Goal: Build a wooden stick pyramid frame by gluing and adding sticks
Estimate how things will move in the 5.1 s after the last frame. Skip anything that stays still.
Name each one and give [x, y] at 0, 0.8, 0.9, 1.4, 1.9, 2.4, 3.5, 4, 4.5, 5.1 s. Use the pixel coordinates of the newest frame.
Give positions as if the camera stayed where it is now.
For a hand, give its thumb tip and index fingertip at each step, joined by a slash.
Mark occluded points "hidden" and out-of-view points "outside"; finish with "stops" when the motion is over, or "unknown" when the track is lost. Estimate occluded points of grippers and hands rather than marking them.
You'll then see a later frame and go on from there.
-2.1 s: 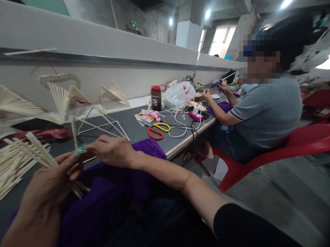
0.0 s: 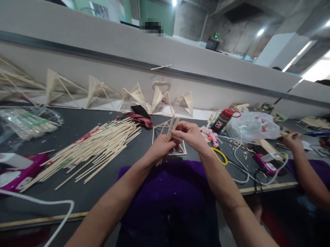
small bundle of wooden sticks: [170, 134] [173, 140] [175, 140] [177, 137] [149, 134] [142, 146] [148, 146] stops
single wooden stick: hidden hidden hidden hidden [199, 133] [190, 146] [191, 149] [199, 117] [191, 126] [189, 129]
left hand: [185, 142]/[179, 148] [179, 141]/[182, 146] [179, 142]/[182, 143] [179, 146]/[180, 146] [151, 139]/[151, 137] [144, 145]/[139, 139] [160, 150]/[158, 152] [162, 140]/[159, 135] [175, 124]/[175, 121] [174, 124]/[174, 121]
right hand: [171, 132]/[174, 133] [173, 132]/[174, 134] [175, 131]/[176, 133] [177, 135]/[176, 134] [199, 125]/[199, 128] [187, 138]/[188, 139] [190, 143]/[191, 144] [199, 116]/[195, 116] [193, 128]/[190, 130] [192, 131]/[186, 132]

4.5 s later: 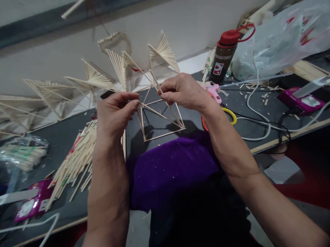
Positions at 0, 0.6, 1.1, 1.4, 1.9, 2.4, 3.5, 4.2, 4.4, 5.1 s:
single wooden stick: [162, 95] [164, 100] [156, 104] [152, 105] [150, 106] [149, 106] [150, 107] stops
right hand: [166, 96]/[163, 102] [167, 101]/[163, 105] [160, 106]/[153, 109] [158, 107]/[153, 111] [157, 106]/[153, 109] [157, 107]/[152, 112] [158, 108]/[152, 112] [158, 108]/[153, 112] [158, 108]/[152, 111] [160, 110]/[155, 114]

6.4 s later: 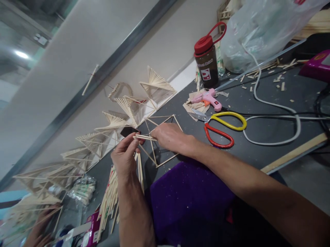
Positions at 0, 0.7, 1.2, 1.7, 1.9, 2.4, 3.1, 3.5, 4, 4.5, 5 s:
wooden stick pyramid frame: [163, 145] [163, 145] [163, 145] [163, 145] [163, 145] [163, 145] [163, 145] [163, 145] [163, 145] [163, 145] [157, 141]
single wooden stick: [152, 138] [152, 138] [153, 137] [157, 133] [157, 134] [160, 138] [159, 139] [158, 139] [158, 139] [158, 138] [155, 139]
right hand: [158, 137]/[155, 140] [159, 138]/[156, 141] [158, 137]/[157, 140] [184, 126]/[180, 128] [192, 129]/[189, 131] [190, 142]/[189, 143] [190, 144]/[188, 146] [186, 145]/[185, 147] [188, 144]/[186, 146] [187, 143]/[186, 143] [182, 150]/[182, 152]

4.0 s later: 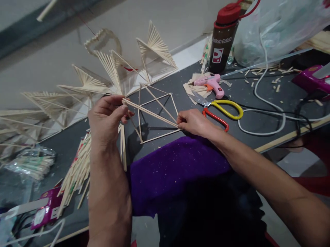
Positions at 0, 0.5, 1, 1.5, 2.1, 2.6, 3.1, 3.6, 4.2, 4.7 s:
single wooden stick: [152, 113] [151, 112] [148, 113] [148, 115] [149, 119] [148, 119] [148, 118] [148, 119] [143, 99] [148, 112]
left hand: [129, 108]/[124, 98] [129, 107]/[124, 96] [127, 103]/[122, 93] [127, 96]/[124, 87] [132, 98]/[131, 90] [131, 98]/[132, 91] [131, 99]/[131, 90] [131, 98]/[131, 91] [157, 118]/[151, 129] [159, 114]/[157, 122]
right hand: [183, 125]/[179, 127] [182, 124]/[179, 125] [175, 130]/[174, 133] [171, 134]/[169, 135] [165, 138]/[166, 139] [163, 117]/[164, 119] [132, 90]/[134, 91] [138, 93]/[138, 92] [137, 69]/[138, 75] [141, 77]/[143, 82]

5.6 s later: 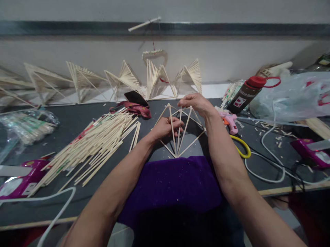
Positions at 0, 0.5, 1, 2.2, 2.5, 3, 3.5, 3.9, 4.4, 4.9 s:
single wooden stick: [179, 128] [183, 109] [195, 96] [175, 116] [175, 117] [175, 118] stops
left hand: [183, 122]/[182, 126] [169, 146]/[172, 138] [176, 146]/[175, 147] [173, 147]/[174, 141] [173, 148]/[173, 142] [174, 146]/[172, 142] [175, 146]/[172, 143] [175, 144]/[172, 143] stops
right hand: [179, 103]/[181, 105] [192, 79]/[194, 86] [209, 66]/[206, 74] [172, 93]/[176, 98] [170, 90]/[176, 98] [171, 95]/[177, 101] [170, 96]/[176, 102] [173, 98]/[177, 103] [172, 95]/[175, 101] [173, 96]/[173, 99]

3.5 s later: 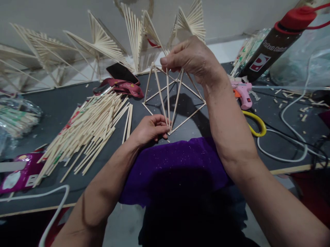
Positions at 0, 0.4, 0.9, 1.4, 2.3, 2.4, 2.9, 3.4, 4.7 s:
right hand: [158, 60]/[168, 69] [162, 63]/[170, 71] [161, 58]/[167, 68] [163, 62]/[165, 66] [155, 69]/[157, 67] [156, 69]/[157, 67] [157, 70]/[157, 68] [159, 70]/[157, 67] [152, 69]/[153, 66]

